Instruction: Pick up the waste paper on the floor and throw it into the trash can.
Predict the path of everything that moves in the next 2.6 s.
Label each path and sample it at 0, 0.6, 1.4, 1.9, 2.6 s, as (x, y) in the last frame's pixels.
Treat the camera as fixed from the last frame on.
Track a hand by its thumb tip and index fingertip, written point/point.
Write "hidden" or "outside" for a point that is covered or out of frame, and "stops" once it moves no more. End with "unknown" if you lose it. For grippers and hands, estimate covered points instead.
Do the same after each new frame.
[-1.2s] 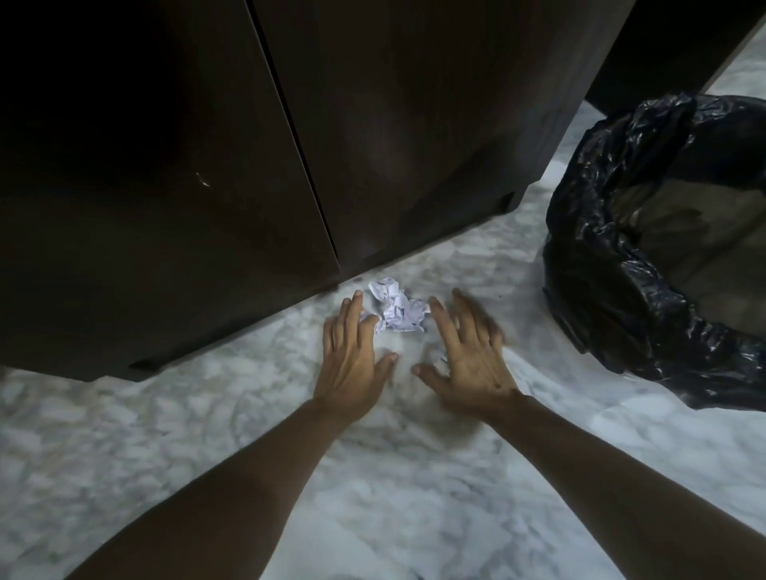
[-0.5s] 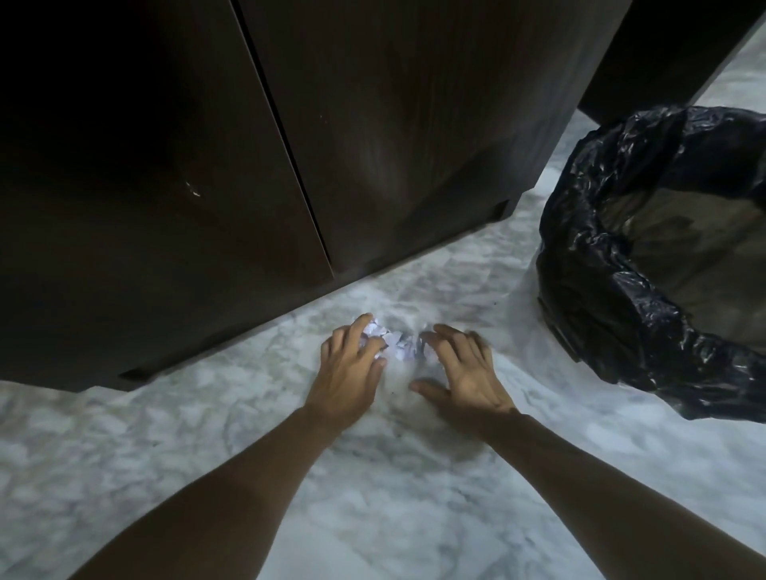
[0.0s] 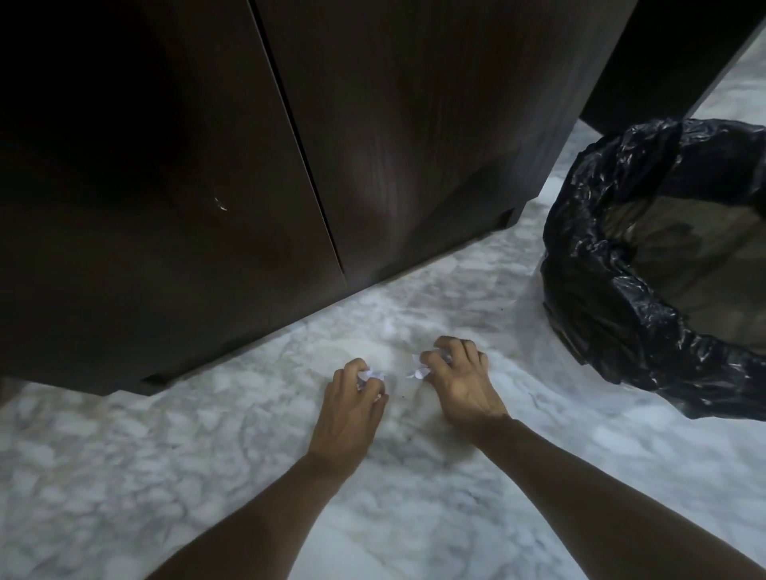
crumpled white paper: (371, 379) (444, 242) (679, 297) stops
crumpled white paper: (426, 367) (620, 281) (715, 300) stops
left hand: (383, 391)/(378, 393) (468, 265)/(464, 265) (492, 337)/(501, 326) (472, 386)/(494, 384) outside/(636, 183)
right hand: (425, 373)/(422, 362) (620, 281)/(637, 264) outside outside outside

